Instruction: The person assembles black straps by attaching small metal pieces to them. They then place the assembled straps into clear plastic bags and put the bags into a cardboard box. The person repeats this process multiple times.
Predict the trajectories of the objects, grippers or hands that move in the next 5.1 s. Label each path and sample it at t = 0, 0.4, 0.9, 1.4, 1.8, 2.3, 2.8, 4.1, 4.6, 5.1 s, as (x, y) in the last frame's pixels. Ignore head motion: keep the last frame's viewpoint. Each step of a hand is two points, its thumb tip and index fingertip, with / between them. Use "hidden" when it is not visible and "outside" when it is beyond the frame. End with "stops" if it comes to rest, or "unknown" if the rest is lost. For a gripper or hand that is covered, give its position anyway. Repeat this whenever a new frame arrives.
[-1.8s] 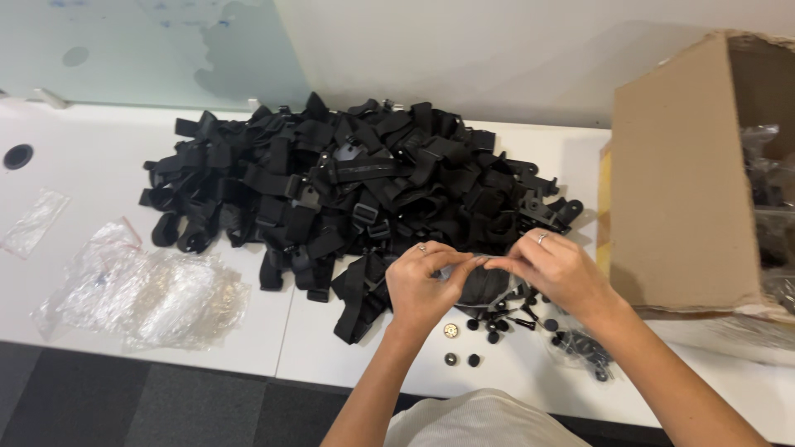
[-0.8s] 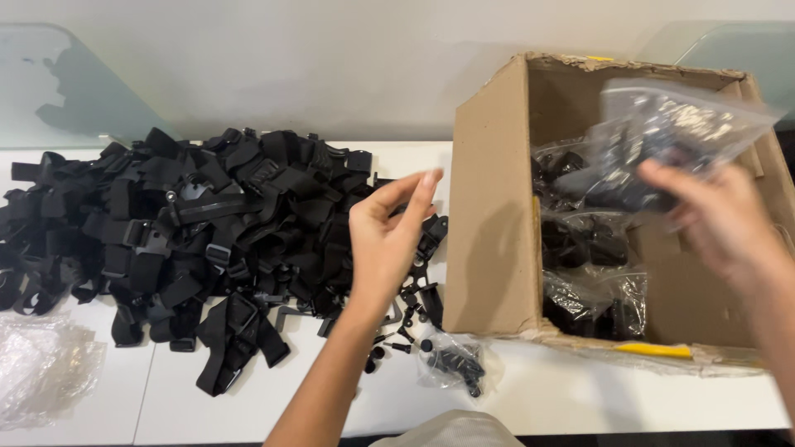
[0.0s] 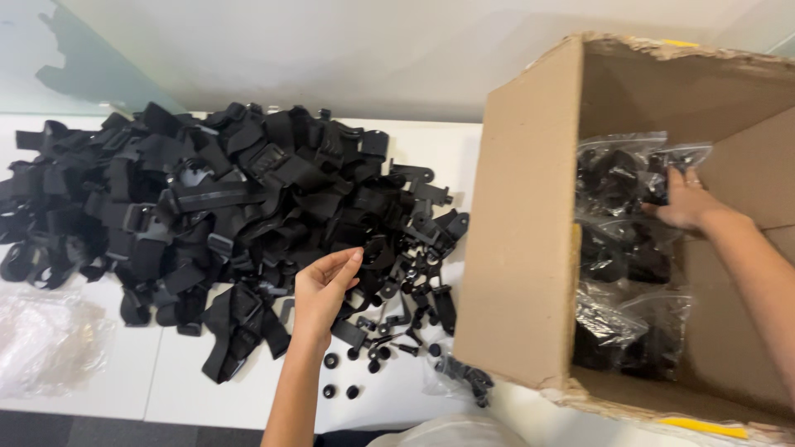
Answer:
clear zip bag packed with a black strap: (677, 171) (646, 165) hidden hidden hidden hidden hidden hidden hidden hidden
black strap with mount plate: (121, 179) (121, 179) (121, 179) (121, 179) (128, 177) (90, 206) (223, 318) (233, 343) (231, 346) (236, 351)
black thumb screw with metal shaft: hidden hidden hidden hidden hidden hidden hidden (351, 317) (297, 310) (286, 313)
left hand: (358, 253)/(360, 251) (313, 281)/(303, 270) (216, 296)/(194, 281) (178, 224)/(155, 192) (160, 193)/(168, 186) (158, 242)/(152, 233) (246, 308)/(286, 301) (262, 330)/(261, 309) (268, 332)/(265, 319) (272, 334)/(270, 315)
right hand: (638, 206)/(670, 159) (627, 192)/(641, 141) (303, 323)/(312, 278) (241, 283)/(256, 233) (236, 283)/(254, 235) (239, 251)/(245, 248) (243, 306)/(254, 273) (367, 340)/(368, 321) (318, 332)/(313, 317) (313, 327)/(306, 312)

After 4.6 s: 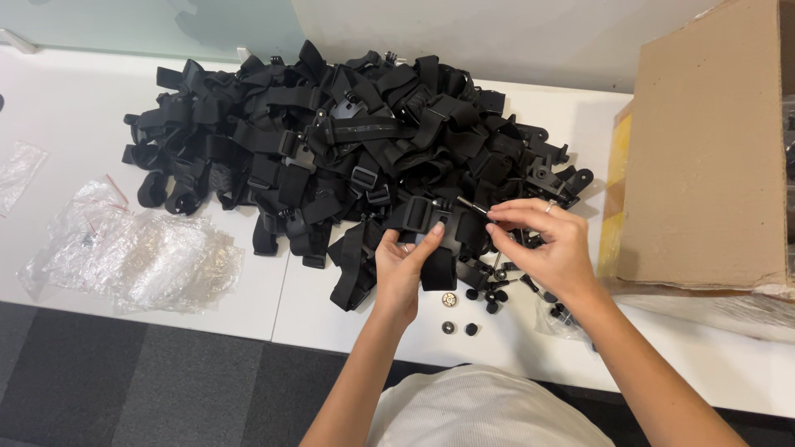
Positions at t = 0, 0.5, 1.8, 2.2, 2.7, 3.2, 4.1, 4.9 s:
black strap with mount plate: (435, 226) (441, 229) (449, 226) (453, 224) (452, 225) (456, 228) (444, 223) (473, 249)
left hand: (440, 230)/(426, 225) (446, 231)/(431, 221) (459, 233)/(437, 219) (462, 232)/(442, 221) (462, 235)/(440, 224) (469, 240)/(445, 230) (462, 242)/(453, 238) (393, 258)/(437, 254)
right hand: (495, 229)/(493, 214) (491, 224)/(487, 209) (500, 215)/(509, 197) (510, 200)/(502, 225) (507, 224)/(507, 224) (515, 211)/(505, 237) (498, 213)/(475, 221) (508, 216)/(462, 235)

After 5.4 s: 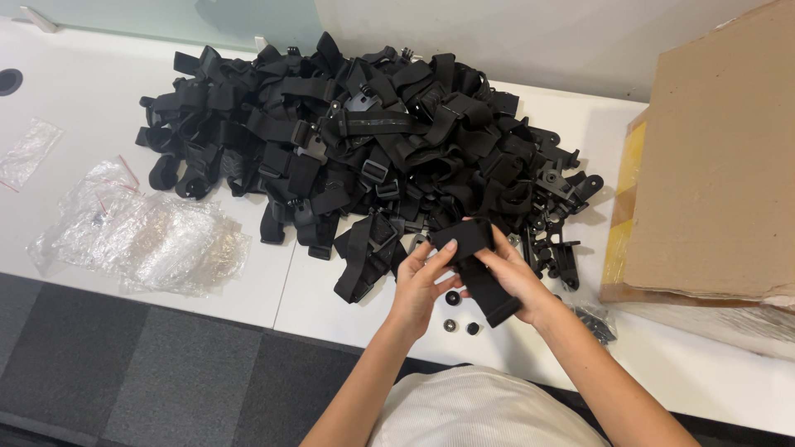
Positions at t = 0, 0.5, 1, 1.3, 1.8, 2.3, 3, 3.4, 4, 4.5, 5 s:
black strap with mount plate: (475, 258) (441, 292) (432, 290) stops
clear zip bag: (186, 246) (186, 246) (186, 246) (186, 246) (176, 238) (228, 231) (341, 211) (387, 225) (369, 231) (381, 220) (368, 248)
left hand: (450, 246)/(456, 244) (438, 310)/(434, 288) (371, 295)/(360, 268) (223, 257)/(189, 245) (213, 263)/(190, 274) (244, 230)/(243, 210) (341, 226)/(332, 208) (382, 226)/(385, 226) (380, 233)/(383, 225) (363, 230)/(360, 226) (363, 246)/(368, 221)
right hand: (476, 247)/(472, 224) (453, 262)/(439, 280) (437, 283)/(438, 267) (434, 270)/(445, 257) (378, 244)/(389, 225) (324, 236)/(328, 221) (390, 231)/(393, 226) (389, 239)/(402, 238) (398, 236)/(421, 243) (427, 222)/(437, 227) (434, 246)/(449, 241)

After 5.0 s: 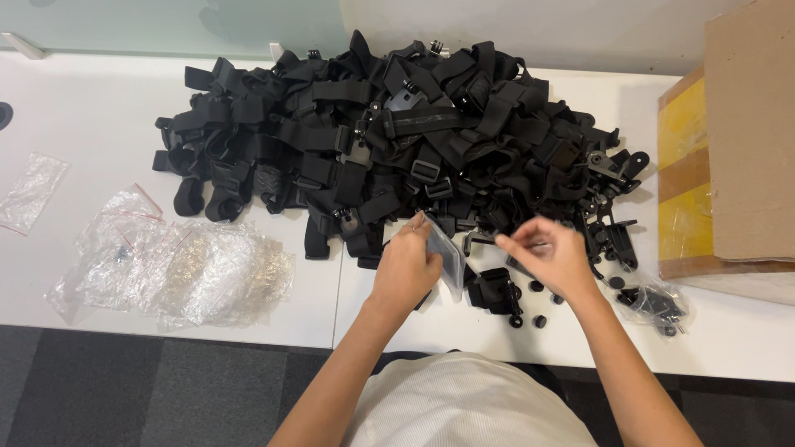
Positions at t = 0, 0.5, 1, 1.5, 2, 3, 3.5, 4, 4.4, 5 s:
black strap with mount plate: (494, 292) (496, 290) (506, 247) (463, 265) (465, 265) (466, 285) (458, 281) (459, 292) (477, 306) (474, 309)
clear zip bag: (445, 257) (450, 277) (456, 276) (412, 254) (440, 253) (435, 258) (460, 280) (455, 293) (481, 303) (478, 307)
left hand: (429, 255)/(428, 228) (422, 257)/(432, 246) (420, 268)/(436, 250) (439, 276)/(453, 248) (440, 281)/(447, 242) (441, 293)/(461, 251) (438, 302)/(447, 261) (454, 299)/(431, 276) (444, 301)/(444, 295) (443, 294)/(430, 273)
right hand: (500, 247)/(513, 241) (490, 302)/(503, 266) (509, 265)/(528, 218) (454, 280)/(456, 244) (479, 263)/(474, 257) (461, 270)/(456, 262) (485, 270)/(477, 260) (503, 310)/(500, 301) (518, 293)/(512, 272) (512, 293)/(517, 290)

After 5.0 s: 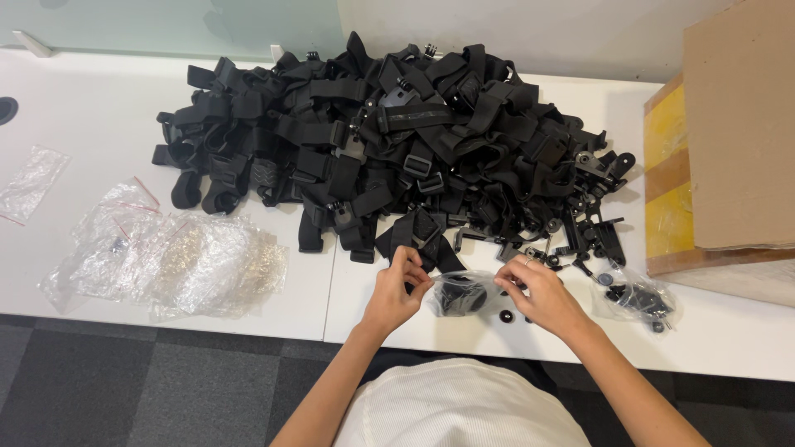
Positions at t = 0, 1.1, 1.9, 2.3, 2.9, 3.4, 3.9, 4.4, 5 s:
black strap with mount plate: (461, 297) (456, 300) (466, 298) (502, 287) (697, 240) outside (752, 160) outside hidden
clear zip bag: (463, 292) (457, 296) (466, 294) (503, 285) (702, 233) outside (754, 147) outside hidden
left hand: (431, 283)/(419, 262) (441, 280)/(435, 277) (459, 287)/(457, 283) (497, 274)/(493, 272) (712, 203)/(683, 198) outside/(788, 44) (577, 184)/(574, 187) (496, 227)/(492, 229) (397, 225)/(386, 222)
right hand: (498, 282)/(503, 280) (478, 282)/(482, 279) (475, 284)/(477, 282) (506, 281)/(513, 274) (726, 229)/(769, 199) outside (762, 170)/(749, 171) outside (560, 169)/(553, 139)

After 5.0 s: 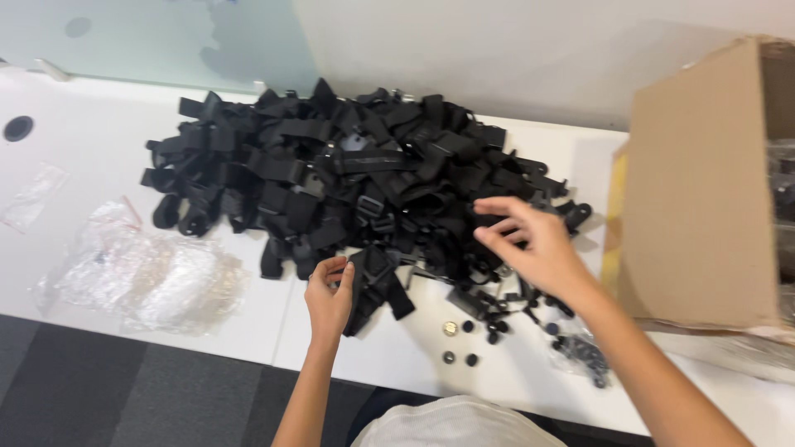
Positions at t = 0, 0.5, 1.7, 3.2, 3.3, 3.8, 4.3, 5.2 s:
black strap with mount plate: (311, 184) (306, 186) (358, 267) (465, 314) (465, 315) (470, 328) (473, 328) (464, 330)
black thumb screw with metal shaft: hidden hidden (517, 323) (505, 303) (507, 298) (492, 301) (486, 305) (476, 306)
left hand: (350, 264)/(343, 260) (309, 197)/(287, 169) (354, 261)/(362, 244) (465, 308)/(469, 286) (464, 310)/(468, 287) (474, 316)/(476, 299) (479, 320)/(484, 300) (468, 320)/(472, 298)
right hand: (482, 233)/(481, 202) (380, 229)/(392, 185) (515, 327)/(515, 315) (518, 307)/(520, 297) (521, 303)/(524, 293) (507, 305)/(509, 296) (505, 287)/(504, 327) (544, 324)/(554, 306)

